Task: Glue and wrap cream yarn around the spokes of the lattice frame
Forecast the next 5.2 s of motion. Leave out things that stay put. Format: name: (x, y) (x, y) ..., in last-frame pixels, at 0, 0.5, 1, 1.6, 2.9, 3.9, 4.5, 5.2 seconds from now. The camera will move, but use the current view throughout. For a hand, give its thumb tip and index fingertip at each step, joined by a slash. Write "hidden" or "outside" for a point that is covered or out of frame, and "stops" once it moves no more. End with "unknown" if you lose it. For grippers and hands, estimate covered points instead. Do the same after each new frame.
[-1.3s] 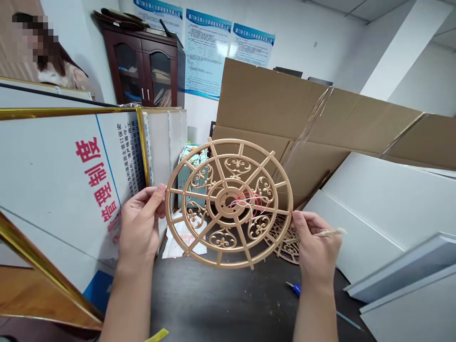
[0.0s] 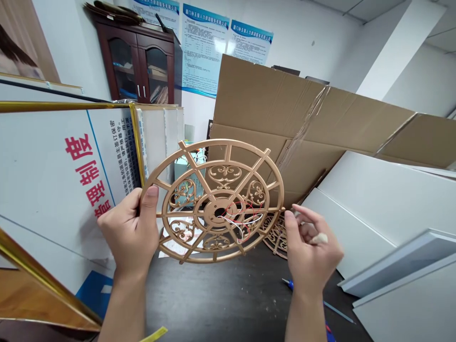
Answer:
round gold lattice frame: (219, 207) (228, 215) (224, 212) (229, 213) (221, 207) (219, 225) (230, 216) (237, 215)
thin wooden stick: (316, 239) (278, 266) (282, 263) (262, 261) (291, 250) (315, 246) (316, 246) (318, 242)
left hand: (155, 191)/(146, 220) (168, 195)/(153, 224) (164, 192)/(151, 221) (168, 196)/(153, 225) (150, 201)/(143, 228) (150, 197)/(130, 211) (166, 196)/(165, 172) (184, 208)/(166, 167)
right hand: (288, 216)/(295, 208) (243, 234)/(246, 224) (251, 235)/(251, 239) (239, 235)/(237, 225) (258, 234)/(255, 234) (281, 220)/(276, 210) (288, 216)/(288, 202) (293, 213)/(293, 200)

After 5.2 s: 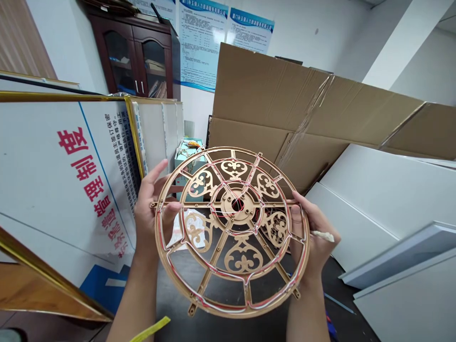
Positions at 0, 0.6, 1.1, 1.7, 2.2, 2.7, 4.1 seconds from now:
round gold lattice frame: (237, 209) (243, 210) (214, 282) (226, 297) (226, 297) (224, 299) (223, 302)
thin wooden stick: (320, 235) (302, 215) (266, 287) (295, 311) (287, 299) (280, 295) (280, 295)
left hand: (183, 203)/(164, 162) (199, 223)/(192, 185) (177, 255)/(180, 249) (216, 312)/(215, 294) (221, 313)/(219, 309) (217, 307)/(217, 304) (213, 304)/(212, 312)
right hand: (294, 206)/(294, 194) (286, 206)/(283, 196) (261, 291)/(258, 256) (273, 293)/(264, 273) (272, 285)/(268, 276) (222, 300)/(219, 304) (224, 302)/(219, 307)

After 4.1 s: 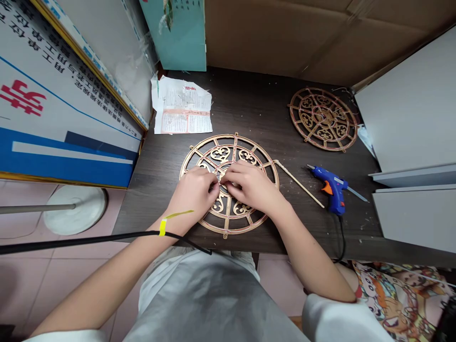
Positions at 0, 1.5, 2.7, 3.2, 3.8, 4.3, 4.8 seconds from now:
round gold lattice frame: (229, 182) (229, 182) (220, 189) stops
blue hot glue gun: (332, 185) (330, 184) (281, 196) stops
left hand: (216, 183)/(215, 189) (207, 210)/(228, 204) (225, 217)/(235, 202) stops
right hand: (228, 183)/(223, 186) (340, 188)/(348, 200) (276, 206)/(287, 198) (275, 206)/(283, 198) stops

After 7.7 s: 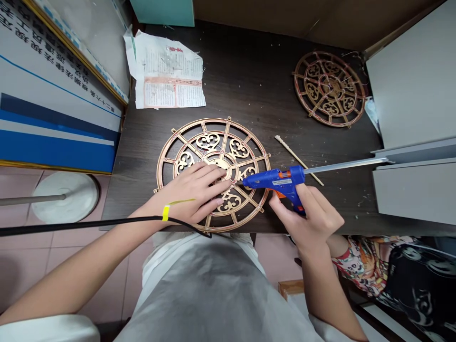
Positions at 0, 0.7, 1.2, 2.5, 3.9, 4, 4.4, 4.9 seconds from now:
blue hot glue gun: (283, 181) (278, 179) (272, 178) stops
right hand: (280, 190)/(286, 187) (277, 188)/(282, 186) (274, 188)/(277, 180) (272, 187)/(275, 179) (273, 187)/(275, 183) stops

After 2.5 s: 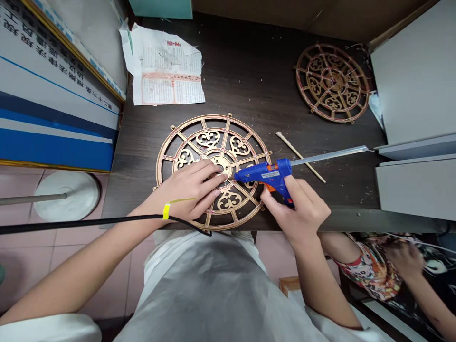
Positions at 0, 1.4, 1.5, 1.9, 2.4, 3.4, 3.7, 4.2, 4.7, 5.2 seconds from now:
right hand: (273, 185)/(276, 176) (274, 185)/(277, 180) (274, 185)/(276, 180) (275, 185)/(275, 180) (276, 185)/(277, 180) (278, 186)/(281, 186) (274, 186)/(277, 179) stops

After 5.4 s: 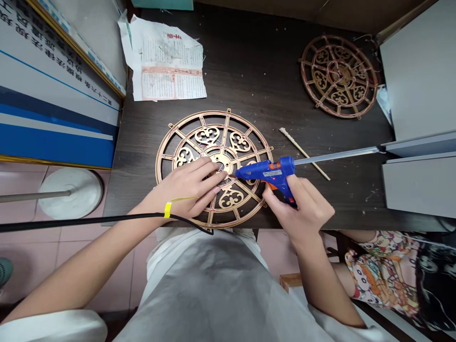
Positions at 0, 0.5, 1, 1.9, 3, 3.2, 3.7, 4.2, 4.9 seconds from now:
thin wooden stick: (305, 154) (305, 154) (305, 154) (305, 154) (301, 150) (304, 152) (358, 122) (266, 184) (258, 192)
blue hot glue gun: (274, 172) (274, 172) (279, 172) (301, 167) (334, 153) stops
right hand: (277, 182)/(278, 177) (277, 184)/(277, 175) (276, 182)/(281, 179) (288, 179)/(298, 186) (307, 162)/(305, 159) (306, 161)/(302, 158) (316, 146)/(303, 152) (257, 185)/(248, 183) (255, 194)/(247, 190)

